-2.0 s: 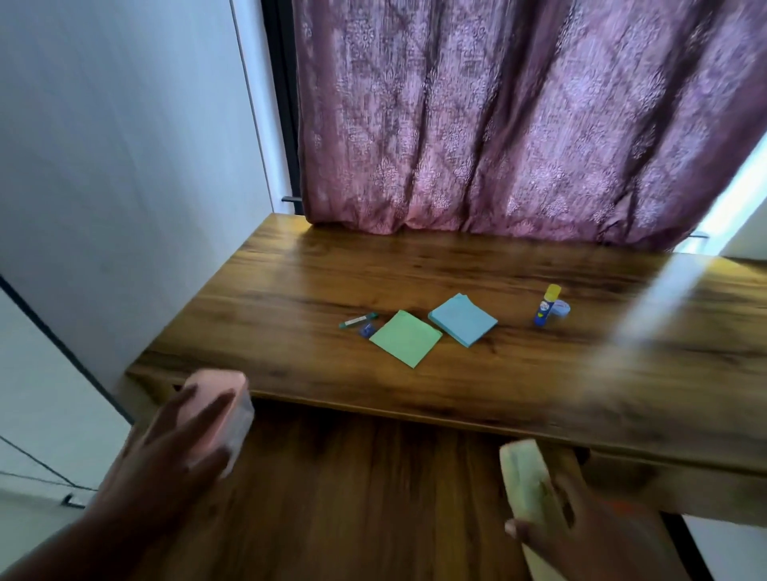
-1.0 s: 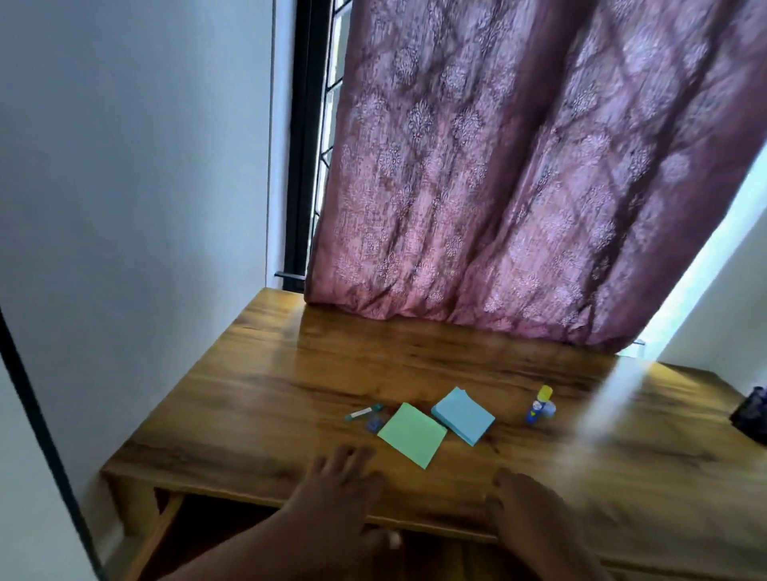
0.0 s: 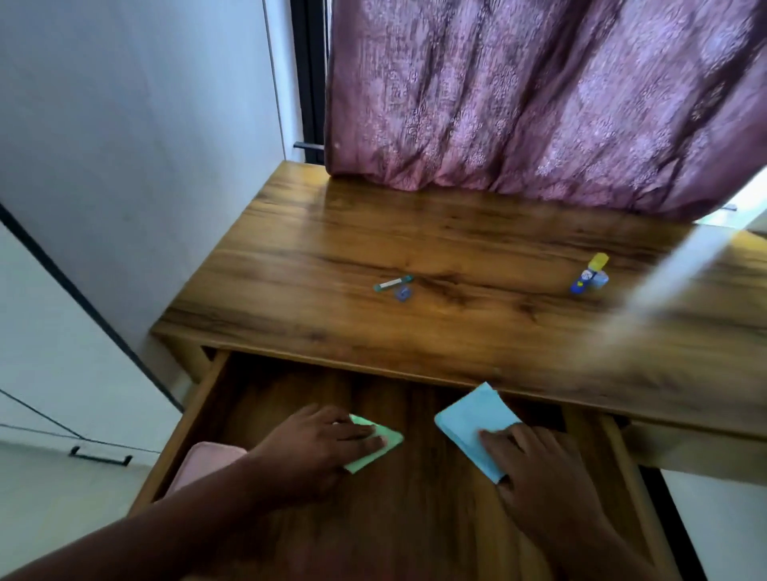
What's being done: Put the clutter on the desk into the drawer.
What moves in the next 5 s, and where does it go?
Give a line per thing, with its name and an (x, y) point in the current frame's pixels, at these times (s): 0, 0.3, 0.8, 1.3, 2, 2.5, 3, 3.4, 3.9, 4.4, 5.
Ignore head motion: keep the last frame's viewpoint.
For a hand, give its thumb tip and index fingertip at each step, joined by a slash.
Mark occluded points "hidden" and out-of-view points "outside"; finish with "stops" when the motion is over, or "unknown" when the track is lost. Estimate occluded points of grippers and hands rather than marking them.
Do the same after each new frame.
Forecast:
green sticky note pad: (367, 441) (297, 504) stops
blue sticky note pad: (477, 429) (488, 514) (511, 530) stops
small green and white tube: (392, 283) (392, 283) (392, 283) (403, 277) hidden hidden hidden hidden hidden (343, 523) (343, 523)
small dark blue sharpener: (403, 292) (403, 292) (403, 292) (401, 301) hidden hidden hidden (371, 547) stops
blue glue stick with yellow cap: (588, 274) (588, 274) (588, 274) (588, 274) (588, 274) (588, 274) (601, 274) (575, 297) (431, 513) (402, 549) (402, 549)
small round light blue container: (600, 280) (600, 280) (600, 280) (600, 280) (600, 280) (600, 280) (601, 289) (601, 296) (465, 537) (468, 572) (468, 572)
wooden desk drawer: (395, 491) (395, 491) (395, 491) (395, 491) (395, 491) (395, 491) (395, 491) (395, 491) (395, 491) (391, 478) (401, 446)
left hand: (346, 481)/(382, 447) (290, 570)/(290, 529) (370, 456)/(356, 444) (399, 280)/(399, 273) (347, 514)/(346, 492) (531, 360)/(504, 344) (602, 282)/(597, 269) (577, 303)/(564, 299) (445, 520)/(426, 506) (353, 557)/(356, 484) (344, 449)/(319, 382)
right hand: (502, 480)/(486, 446) (497, 570)/(476, 506) (464, 481)/(470, 471) (399, 314)/(400, 297) (369, 559)/(358, 521) (617, 372)/(609, 363) (586, 285)/(586, 272) (596, 300)/(602, 289) (454, 540)/(448, 512) (512, 551)/(498, 534) (490, 465)/(508, 411)

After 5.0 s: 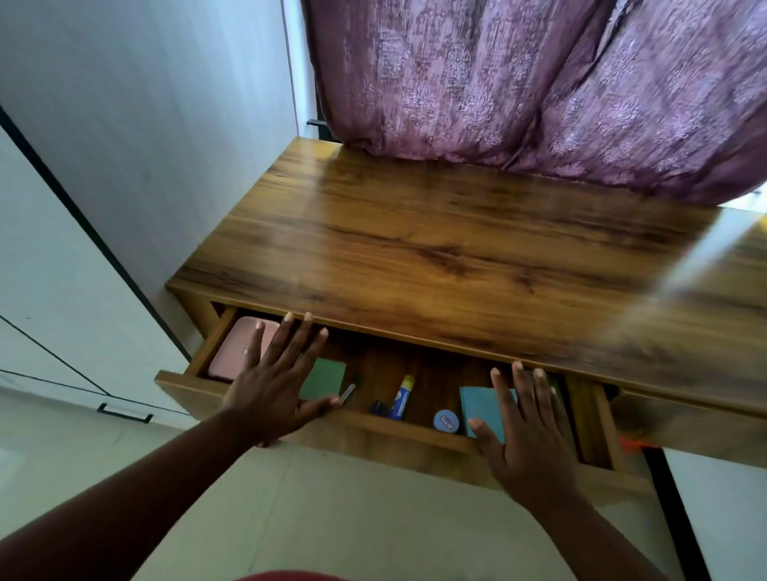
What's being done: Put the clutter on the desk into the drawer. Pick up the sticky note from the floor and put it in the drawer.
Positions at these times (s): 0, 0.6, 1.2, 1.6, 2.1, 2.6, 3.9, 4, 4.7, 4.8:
wooden desk drawer: (395, 407) (403, 372) (409, 367) stops
left hand: (336, 397)/(317, 338) (353, 347)/(320, 313) (447, 494)/(462, 440) outside unknown
right hand: (473, 419)/(496, 372) (478, 378)/(492, 342) (553, 569)/(583, 547) outside unknown

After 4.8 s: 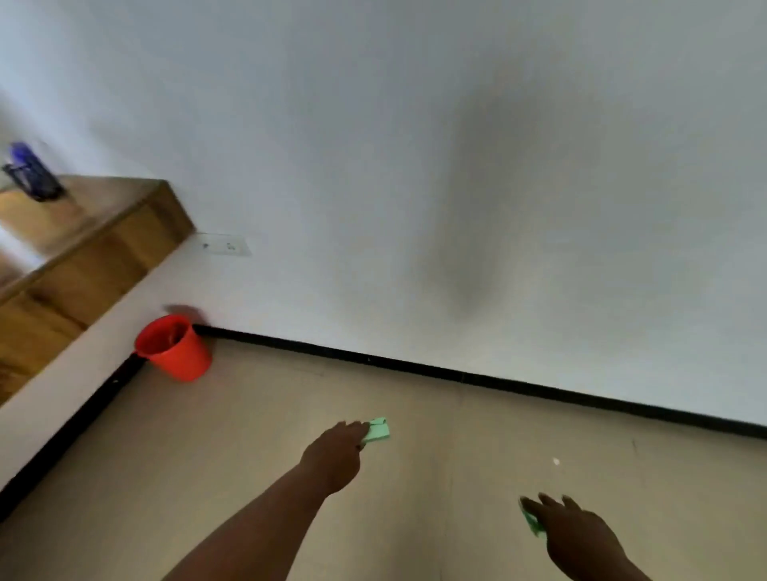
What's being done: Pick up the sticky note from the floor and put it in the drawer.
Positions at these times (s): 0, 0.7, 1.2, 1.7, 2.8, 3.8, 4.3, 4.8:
green sticky note: (376, 430) outside outside outside outside outside outside outside
green sticky note with curled edge: (532, 519) (31, 514) outside outside outside outside outside outside
wooden desk drawer: (30, 341) (30, 341) (30, 341) (30, 341) outside outside outside outside

